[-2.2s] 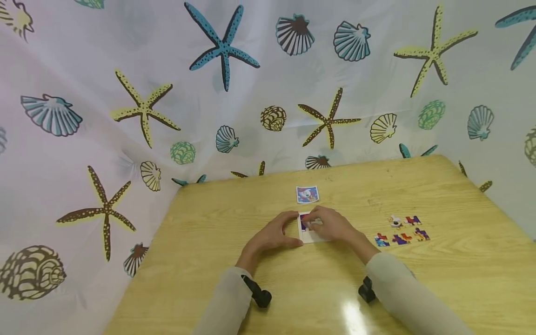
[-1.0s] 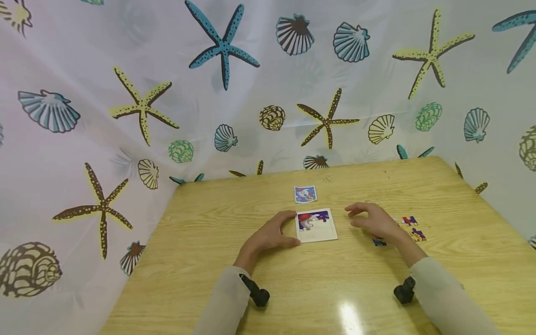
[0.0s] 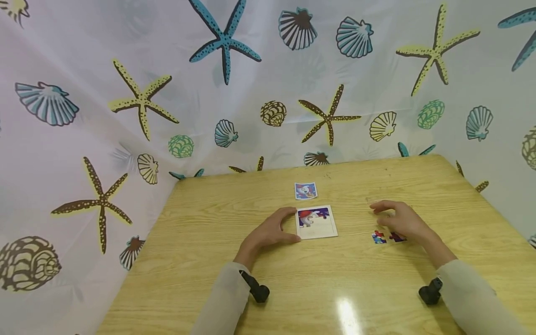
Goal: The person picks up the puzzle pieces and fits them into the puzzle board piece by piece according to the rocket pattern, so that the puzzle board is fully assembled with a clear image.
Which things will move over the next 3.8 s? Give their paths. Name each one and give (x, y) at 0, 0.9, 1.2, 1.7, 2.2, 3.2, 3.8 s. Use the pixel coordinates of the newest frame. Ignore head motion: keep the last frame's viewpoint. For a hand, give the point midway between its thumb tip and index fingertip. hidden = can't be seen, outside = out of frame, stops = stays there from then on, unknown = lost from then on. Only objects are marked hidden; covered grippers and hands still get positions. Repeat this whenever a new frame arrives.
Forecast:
white puzzle piece with dark spot: (393, 219) (393, 219) (393, 220) (391, 219) (388, 218) (367, 216) (352, 215)
right hand: (349, 209) (366, 212) (365, 213) (365, 211) (362, 210) (344, 209) (329, 209)

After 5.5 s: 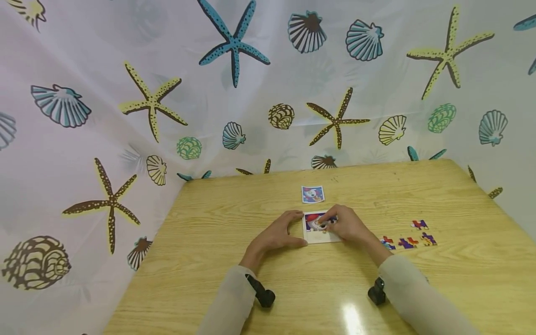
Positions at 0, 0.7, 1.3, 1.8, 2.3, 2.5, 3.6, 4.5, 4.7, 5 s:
right hand: (305, 218) (303, 220) (306, 215) (310, 210) (319, 210) (323, 210) (352, 210) (386, 213) (390, 215) (391, 216)

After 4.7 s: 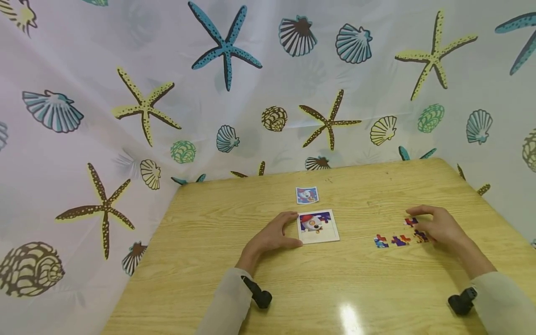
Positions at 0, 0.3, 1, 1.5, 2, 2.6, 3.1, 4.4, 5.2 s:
red and dark blue puzzle piece: (411, 221) (411, 222) (405, 221) (388, 214) (368, 213) (351, 215) (342, 215) (328, 224) (327, 225)
right hand: (382, 213) (383, 215) (378, 214) (364, 210) (345, 209) (330, 210) (322, 211) (308, 219) (307, 220)

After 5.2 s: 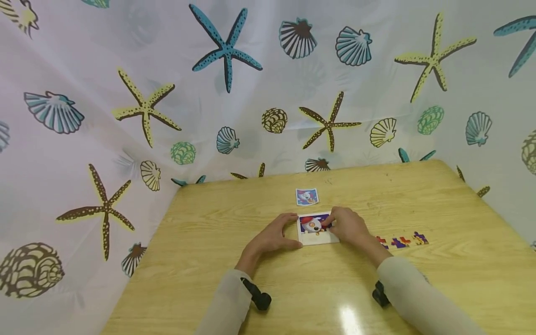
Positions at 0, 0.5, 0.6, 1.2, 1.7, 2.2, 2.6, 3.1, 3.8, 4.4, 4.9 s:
light blue puzzle piece with red tab: (383, 243) (383, 243) (383, 243) (383, 243) (383, 243) (383, 243) (383, 243) (383, 243) (380, 245) (373, 244) (358, 238)
right hand: (307, 221) (306, 222) (306, 222) (311, 215) (323, 216) (333, 219) (343, 223) (350, 230) (354, 236) (349, 235) (335, 230)

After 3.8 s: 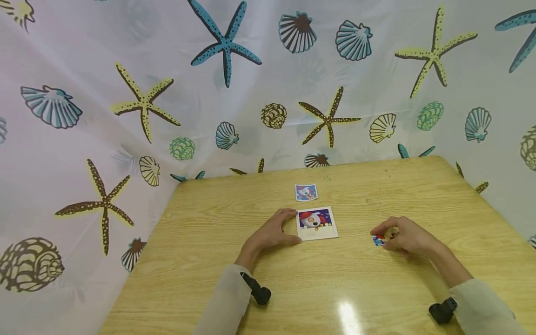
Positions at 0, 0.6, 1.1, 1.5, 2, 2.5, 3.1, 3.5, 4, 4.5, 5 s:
light blue puzzle piece with red tab: (379, 240) (372, 240) (356, 234) (344, 230) (328, 228) (314, 230) (305, 233) stops
right hand: (353, 231) (348, 230) (334, 226) (323, 223) (309, 220) (296, 222) (289, 225) (289, 226) (291, 224) (293, 221) (314, 214)

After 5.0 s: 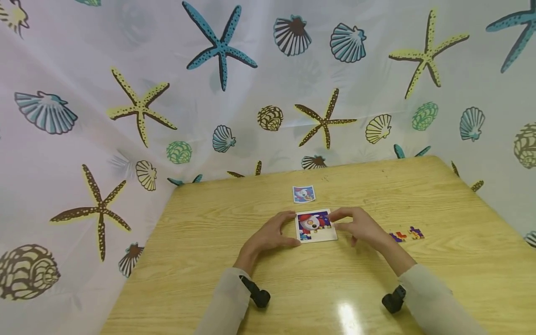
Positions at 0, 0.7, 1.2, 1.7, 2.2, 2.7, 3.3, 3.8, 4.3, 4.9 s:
purple and orange-red puzzle piece: (398, 237) (398, 237) (398, 237) (398, 237) (398, 237) (398, 237) (396, 237) (394, 240) (394, 239) (381, 233)
right hand: (312, 216) (323, 217) (334, 219) (347, 218) (361, 219) (368, 225) (368, 229) (367, 228) (366, 232) (355, 227)

